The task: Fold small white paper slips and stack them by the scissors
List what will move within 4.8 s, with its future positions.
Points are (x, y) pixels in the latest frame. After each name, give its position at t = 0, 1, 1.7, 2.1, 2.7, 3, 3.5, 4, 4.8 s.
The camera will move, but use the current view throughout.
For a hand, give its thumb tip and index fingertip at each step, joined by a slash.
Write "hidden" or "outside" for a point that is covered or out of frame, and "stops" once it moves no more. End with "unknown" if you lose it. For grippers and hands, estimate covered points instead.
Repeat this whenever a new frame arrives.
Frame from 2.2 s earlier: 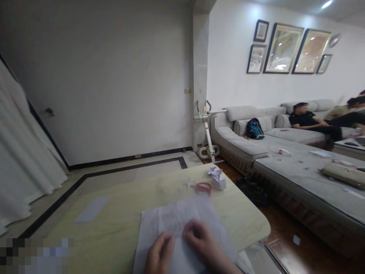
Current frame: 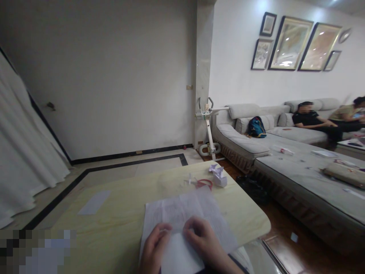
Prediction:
small white paper slip: (179, 251) (180, 252) (179, 255) (180, 254) (180, 255) (181, 251) (183, 245) (181, 246) (183, 253)
left hand: (172, 231)/(171, 229) (171, 232)/(171, 232) (170, 233)/(171, 233) (170, 232)/(171, 234) (171, 233)/(171, 234) (171, 231)/(172, 229) (176, 234)/(174, 227) (175, 233)/(173, 229) (176, 232)/(178, 232)
right hand: (188, 233)/(185, 235) (185, 231)/(185, 234) (185, 231)/(184, 234) (185, 232)/(185, 235) (185, 231)/(185, 234) (186, 228)/(187, 232) (189, 222)/(190, 226) (191, 222)/(186, 222) (183, 244)/(181, 238)

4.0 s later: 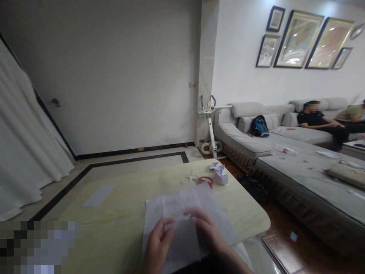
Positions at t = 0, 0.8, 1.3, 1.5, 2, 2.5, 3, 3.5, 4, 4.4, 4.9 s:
small white paper slip: (182, 239) (184, 245) (180, 239) (180, 237) (181, 238) (181, 241) (180, 241) (181, 239) (183, 250) (183, 226) (181, 235)
left hand: (176, 226)/(174, 223) (177, 225)/(179, 226) (181, 232)/(181, 227) (177, 230)/(176, 220) (178, 228)/(176, 239) (176, 227)/(180, 231) (176, 227)/(178, 236) (176, 224)/(177, 237) (176, 230)/(174, 247) (174, 230)/(175, 232) (178, 233)/(179, 233)
right hand: (192, 217)/(186, 217) (184, 237)/(182, 232) (182, 228)/(185, 221) (183, 223)/(183, 228) (182, 223)/(185, 227) (182, 224)/(187, 232) (182, 225)/(187, 233) (182, 223)/(187, 232) (184, 228)/(191, 239) (191, 215)/(195, 226) (187, 224)/(189, 231)

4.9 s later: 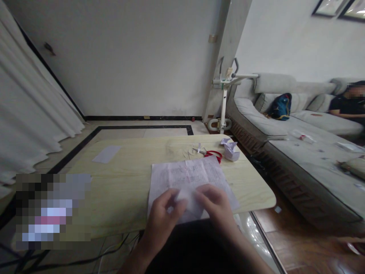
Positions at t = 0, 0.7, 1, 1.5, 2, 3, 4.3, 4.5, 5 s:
small white paper slip: (188, 200) (191, 216) (192, 219) (193, 220) (192, 222) (190, 224) (201, 196) (196, 205) (194, 215)
left hand: (185, 198)/(185, 198) (184, 201)/(184, 203) (185, 203)/(184, 207) (186, 204)/(184, 208) (185, 203)/(184, 208) (184, 206)/(182, 211) (172, 201)/(179, 200) (189, 210)/(193, 199) (184, 200)/(188, 209)
right hand: (194, 192)/(196, 198) (193, 198)/(195, 204) (193, 199)/(196, 207) (194, 199)/(200, 209) (194, 200)/(201, 209) (194, 202)/(200, 212) (208, 191)/(209, 201) (195, 203)/(191, 204) (197, 198)/(196, 199)

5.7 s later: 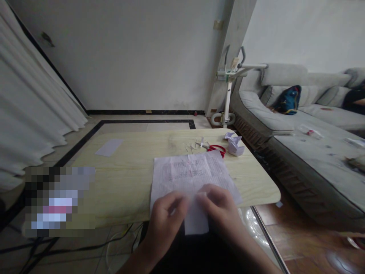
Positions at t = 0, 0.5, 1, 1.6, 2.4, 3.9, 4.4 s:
small white paper slip: (196, 215) (195, 215) (195, 215) (195, 215) (191, 214) (189, 209) (191, 214)
left hand: (188, 197)/(190, 208) (187, 197)/(189, 209) (187, 198)/(188, 209) (187, 197)/(188, 208) (183, 196)/(184, 210) (180, 194)/(174, 210) (183, 196)/(178, 212)
right hand: (196, 194)/(200, 205) (196, 195)/(200, 206) (196, 195)/(197, 204) (196, 196)/(198, 205) (196, 195)/(197, 209) (211, 185)/(215, 206) (200, 194)/(205, 207)

